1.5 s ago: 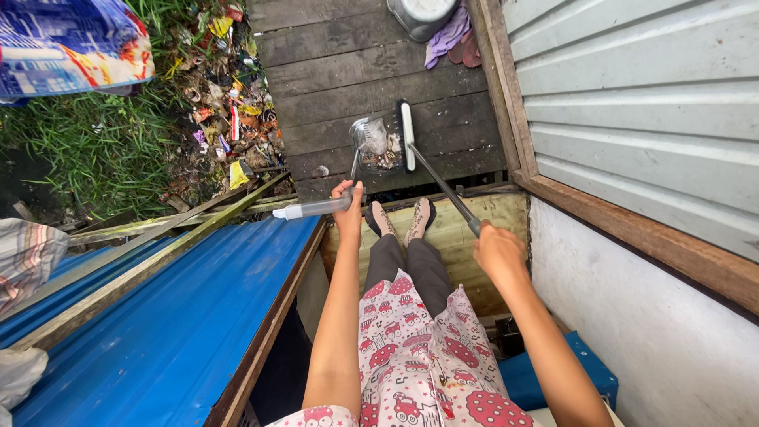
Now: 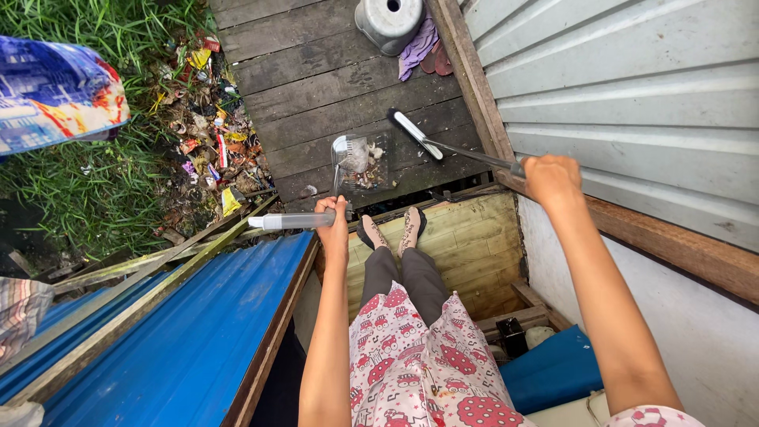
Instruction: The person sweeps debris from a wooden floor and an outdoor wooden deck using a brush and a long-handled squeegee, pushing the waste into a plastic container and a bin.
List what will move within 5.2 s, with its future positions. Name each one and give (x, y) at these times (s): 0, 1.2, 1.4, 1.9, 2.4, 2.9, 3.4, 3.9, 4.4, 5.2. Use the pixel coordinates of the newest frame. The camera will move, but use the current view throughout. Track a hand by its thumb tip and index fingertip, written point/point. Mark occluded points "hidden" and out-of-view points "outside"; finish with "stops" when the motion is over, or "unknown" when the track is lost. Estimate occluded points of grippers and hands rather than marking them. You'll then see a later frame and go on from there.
long-handled broom with white head and black bristles: (436, 145) (466, 138) (468, 138) (469, 140) (460, 137) stops
clear long-handled dustpan: (355, 167) (469, 189) (490, 196) (516, 211) (535, 233) (558, 278) (552, 302) (536, 332) (505, 381) outside
left hand: (341, 200)/(336, 207) (450, 237)/(441, 233) (475, 246)/(464, 240) (507, 263)/(497, 255) (567, 311)/(574, 278) (582, 349)/(592, 326) (603, 389)/(620, 364) (580, 426)/(589, 404) outside outside
right hand: (535, 171)/(527, 170) (588, 171)/(592, 159) (591, 179)/(594, 162) (593, 216)/(580, 195) (493, 277)/(509, 252) (551, 309)/(571, 301) (540, 327)/(558, 322) (527, 368)/(535, 365) outside outside

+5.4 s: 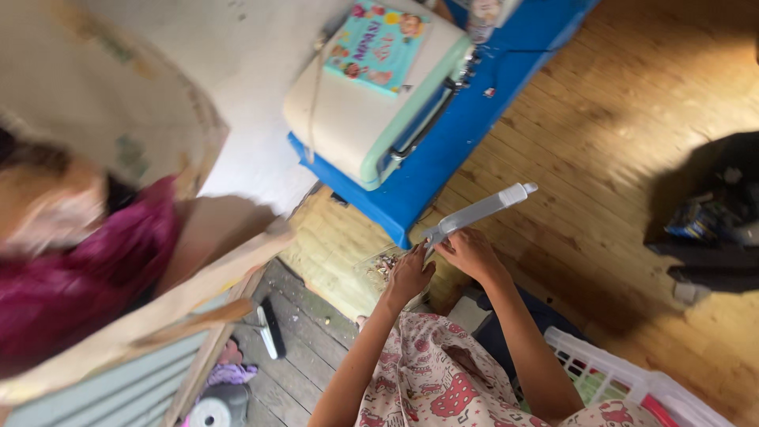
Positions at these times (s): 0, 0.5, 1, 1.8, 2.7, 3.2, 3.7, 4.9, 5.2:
clear long-handled dustpan: (393, 266) (493, 228) (568, 160) (734, 69) outside outside outside outside outside
left hand: (434, 263)/(426, 236) (508, 244)/(514, 210) (549, 183)/(561, 159) (713, 81)/(725, 63) outside outside outside outside outside
right hand: (436, 244)/(446, 240) (522, 202)/(532, 210) (611, 166)/(615, 154) outside outside outside outside outside outside

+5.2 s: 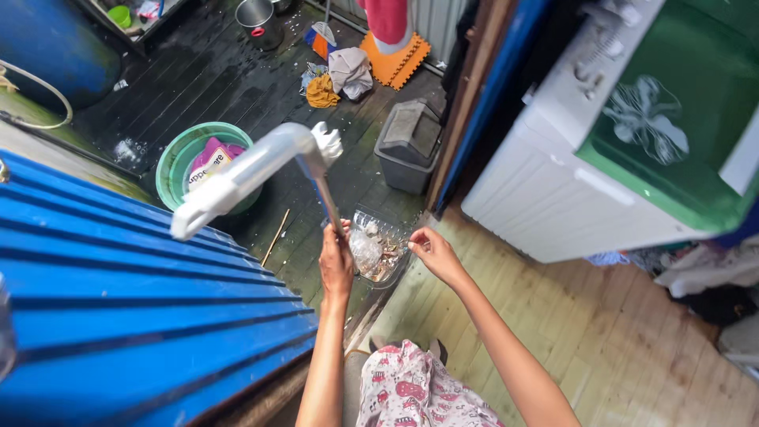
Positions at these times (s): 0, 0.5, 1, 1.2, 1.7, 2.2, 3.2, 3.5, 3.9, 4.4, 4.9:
clear long-handled dustpan: (370, 247) (329, 131) (329, 94) (327, 86) (331, 78) (317, 50) (375, 78) (378, 74) (382, 80) (385, 89) (362, 84)
gray swing-top bin lid: (410, 132) (410, 132) (410, 132) (408, 133) (407, 133) (391, 140) (393, 195) (400, 197) (400, 187) (398, 174) (396, 170)
left hand: (343, 235)/(343, 223) (309, 143)/(306, 133) (301, 112)/(292, 98) (293, 97)/(281, 85) (293, 90)/(282, 79) (277, 48)/(270, 32) (370, 44)/(368, 22) (393, 51)/(400, 26) (412, 66)/(423, 39) (429, 49)/(440, 34) (421, 65)/(423, 54)
right hand: (408, 246)/(412, 242) (399, 175)/(404, 173) (403, 148)/(416, 147) (404, 144)/(420, 143) (410, 132)/(419, 137) (389, 150)/(397, 146) (390, 191)/(397, 190) (394, 190)/(402, 192) (398, 172)/(407, 175) (393, 163)/(404, 165) (396, 161)/(406, 167)

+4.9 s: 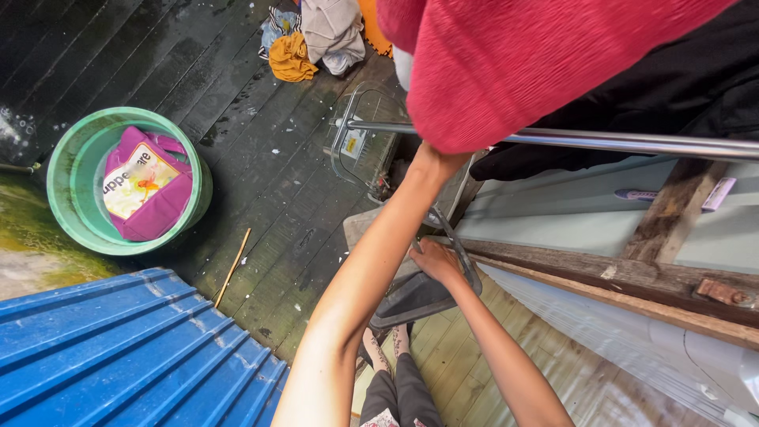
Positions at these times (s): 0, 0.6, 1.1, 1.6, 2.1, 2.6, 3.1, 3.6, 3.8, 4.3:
clear long-handled dustpan: (370, 139) (264, 157) (267, 214) (288, 233) (284, 249) (296, 240) (300, 239) (272, 289) (272, 317) outside
gray swing-top bin lid: (412, 267) (403, 224) (418, 175) (415, 168) (418, 173) (413, 167) (411, 165) (402, 190) (402, 190) hidden
left hand: (477, 123)/(482, 101) (308, 103)/(310, 77) (298, 187)/(298, 179) (315, 216)/(316, 207) (306, 243)/(309, 224) (326, 229)/(327, 220) (323, 237)/(324, 222) (309, 279)/(306, 264) (293, 317)/(282, 295) outside
right hand: (412, 251)/(426, 255) (417, 215)/(426, 220) (429, 176)/(440, 183) (434, 174)/(449, 176) (442, 169)/(456, 173) (431, 180)/(446, 178) (430, 182)/(448, 176) (308, 253)/(306, 248) (285, 310)/(282, 299) outside

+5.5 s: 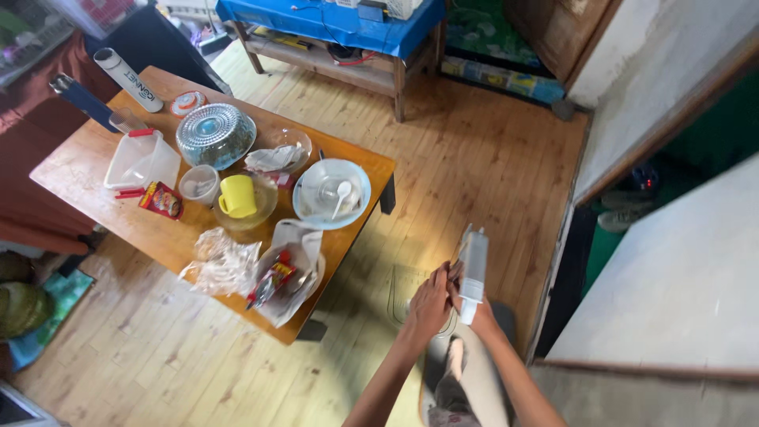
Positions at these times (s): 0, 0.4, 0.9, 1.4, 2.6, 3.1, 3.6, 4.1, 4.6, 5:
clear long-handled dustpan: (432, 299) (452, 230) (423, 157) (361, 108) (224, 55) (204, 83) (190, 80) stops
left hand: (446, 299)/(444, 266) (457, 195)/(445, 158) (422, 91)/(404, 69) (358, 37)/(337, 22) outside outside/(144, 2) (120, 14)/(129, 21) (126, 8)/(124, 18) outside outside
right hand: (449, 292)/(446, 282) (461, 188)/(455, 179) (420, 98)/(418, 94) (351, 41)/(351, 44) (190, 3)/(196, 7) (171, 42)/(174, 43) (175, 45)/(173, 49) (171, 37)/(172, 40) (157, 4)/(156, 7) outside

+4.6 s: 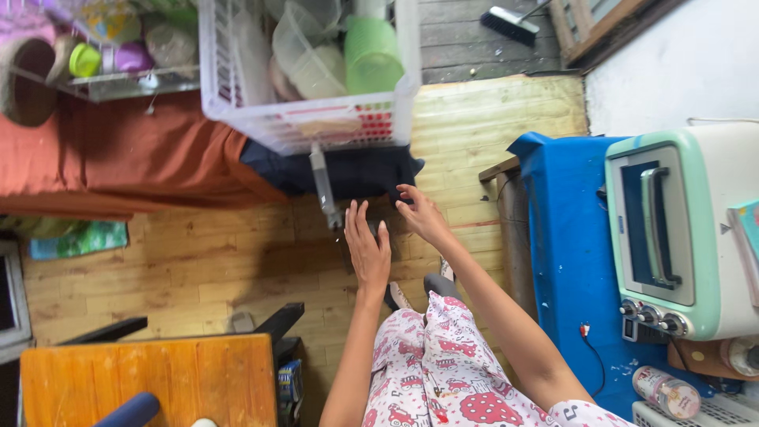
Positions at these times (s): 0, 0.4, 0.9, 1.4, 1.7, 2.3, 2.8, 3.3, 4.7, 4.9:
long-handled broom with white head and black bristles: (516, 23) (516, 23) (516, 23) (516, 23) (516, 23) (516, 23) (551, 34) (552, 43) (397, 51) (400, 43)
left hand: (381, 224)/(363, 203) (473, 169)/(468, 139) (541, 76)/(543, 37) outside outside outside outside outside outside outside
right hand: (398, 203)/(400, 187) (472, 159)/(471, 142) (548, 66)/(552, 46) outside outside outside outside outside outside outside

